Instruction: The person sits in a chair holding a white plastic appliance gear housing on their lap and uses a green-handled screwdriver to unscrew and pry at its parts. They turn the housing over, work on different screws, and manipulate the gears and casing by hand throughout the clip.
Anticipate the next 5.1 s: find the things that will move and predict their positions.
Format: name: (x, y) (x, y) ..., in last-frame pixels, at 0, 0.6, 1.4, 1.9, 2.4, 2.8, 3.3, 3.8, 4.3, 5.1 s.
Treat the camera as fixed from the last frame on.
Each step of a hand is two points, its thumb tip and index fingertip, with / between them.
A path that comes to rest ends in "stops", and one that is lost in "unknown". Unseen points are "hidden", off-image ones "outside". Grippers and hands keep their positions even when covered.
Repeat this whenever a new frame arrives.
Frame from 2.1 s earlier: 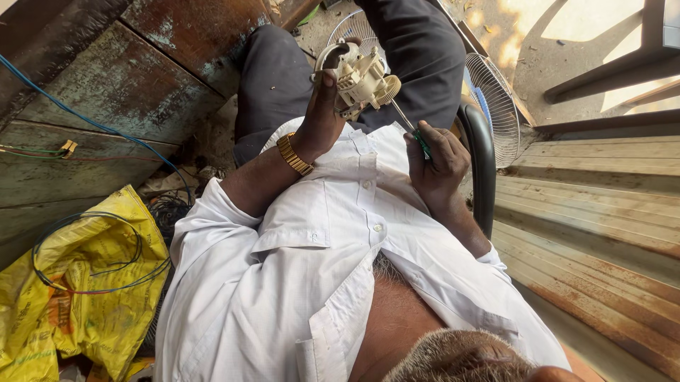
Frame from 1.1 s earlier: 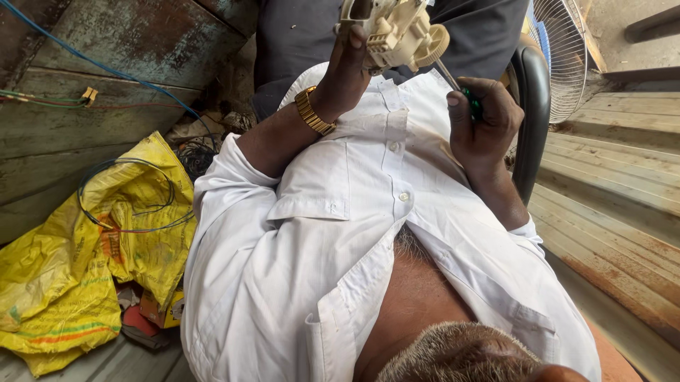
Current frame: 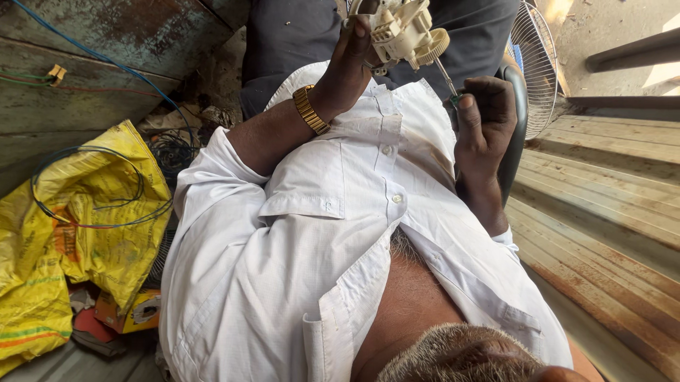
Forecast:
white plastic gear housing: (399, 32) (379, 28) (377, 38) (375, 41) (375, 41) (376, 41) (374, 42) (373, 38) stops
green-handled screwdriver: (453, 92) (441, 92) (444, 87) (444, 91) (446, 91) (447, 92) (455, 85) (447, 87) (445, 88) (437, 90)
left hand: (362, 19)/outside (335, 18)/outside (343, 16)/outside (342, 10)/outside (344, 8)/outside (346, 12)/outside (342, 5)/outside outside stops
right hand: (466, 97)/(469, 90) (450, 109)/(468, 98) (456, 97)/(451, 92) (450, 98)/(450, 95) (446, 99)/(455, 94) (443, 104)/(456, 95) (470, 101)/(484, 88) (462, 101)/(460, 94) (451, 102)/(461, 94) (452, 98)/(446, 98)

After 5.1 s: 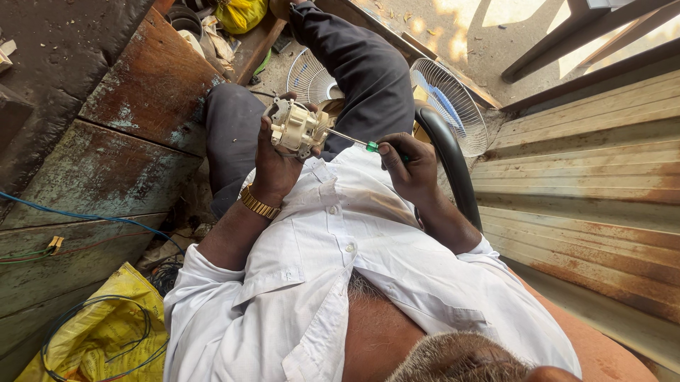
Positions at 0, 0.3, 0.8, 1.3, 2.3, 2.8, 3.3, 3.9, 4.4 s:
right hand: (380, 146)/(377, 147) (376, 151)/(380, 143) (377, 151)/(384, 139) (376, 149)/(378, 139) (394, 151)/(392, 135) (386, 148)/(384, 143) (375, 153)/(379, 141) stops

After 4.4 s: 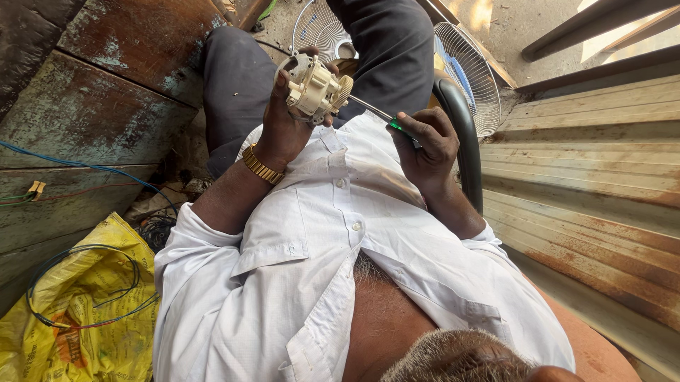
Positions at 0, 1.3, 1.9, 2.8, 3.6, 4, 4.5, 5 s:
right hand: (389, 126)/(397, 115) (389, 127)/(403, 112) (390, 123)/(399, 104) (404, 125)/(399, 119) (393, 125)/(404, 116) (402, 120)/(400, 115) (393, 125)/(402, 114) (382, 129)/(403, 116)

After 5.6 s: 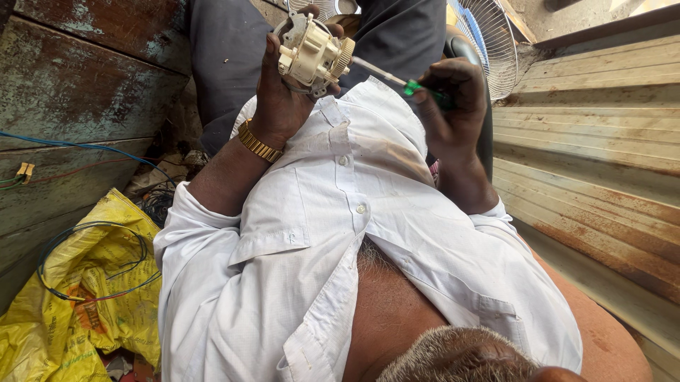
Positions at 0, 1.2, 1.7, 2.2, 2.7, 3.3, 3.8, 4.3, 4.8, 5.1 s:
white plastic gear housing: (313, 53) (325, 63) (333, 63) (347, 70) (366, 69) (372, 70) (358, 82) (356, 83) stops
green-handled screwdriver: (405, 84) (428, 85) (386, 87) (395, 68) (415, 49) (428, 49) (405, 57) (407, 56) (402, 59) (399, 60)
left hand: (264, 38)/(313, 9) (277, 46)/(327, 17) (282, 44)/(339, 25) (346, 90)/(311, 57) (335, 59)/(359, 40) (362, 122)/(348, 41) (374, 115)/(368, 64) (373, 120)/(369, 61) (369, 122)/(374, 73) (368, 123)/(371, 73)
right hand: (417, 91)/(437, 70) (398, 98)/(408, 73) (349, 110)/(371, 68) (363, 84)/(378, 46) (395, 61)/(394, 38) (412, 59)/(410, 33) (391, 70)/(384, 49) (391, 69)/(386, 48) (386, 73)/(382, 52) (383, 72)/(379, 52)

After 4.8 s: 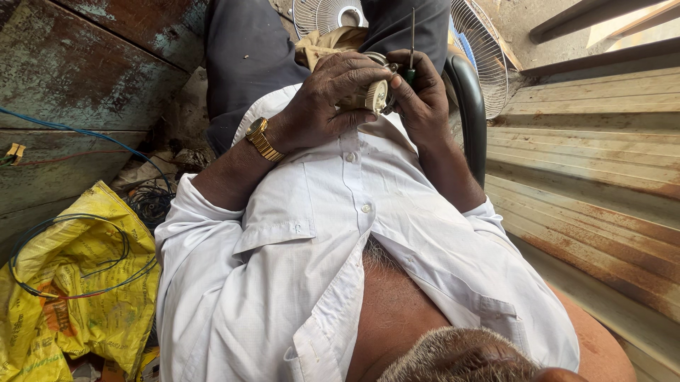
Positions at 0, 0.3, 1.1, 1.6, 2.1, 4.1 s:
white plastic gear housing: (369, 89) (367, 89) (361, 90) (364, 91) (366, 95) outside
green-handled screwdriver: (411, 66) (409, 66) (400, 62) (402, 69) (403, 72) outside
left hand: (378, 122)/(388, 74) (378, 123)/(384, 74) (375, 118)/(378, 73) (376, 120)/(380, 75) (378, 120)/(383, 78) outside
right hand: (396, 78)/(392, 58) (393, 76)/(389, 58) (387, 72)/(383, 56) (388, 78)/(383, 62) (388, 79)/(383, 65) outside

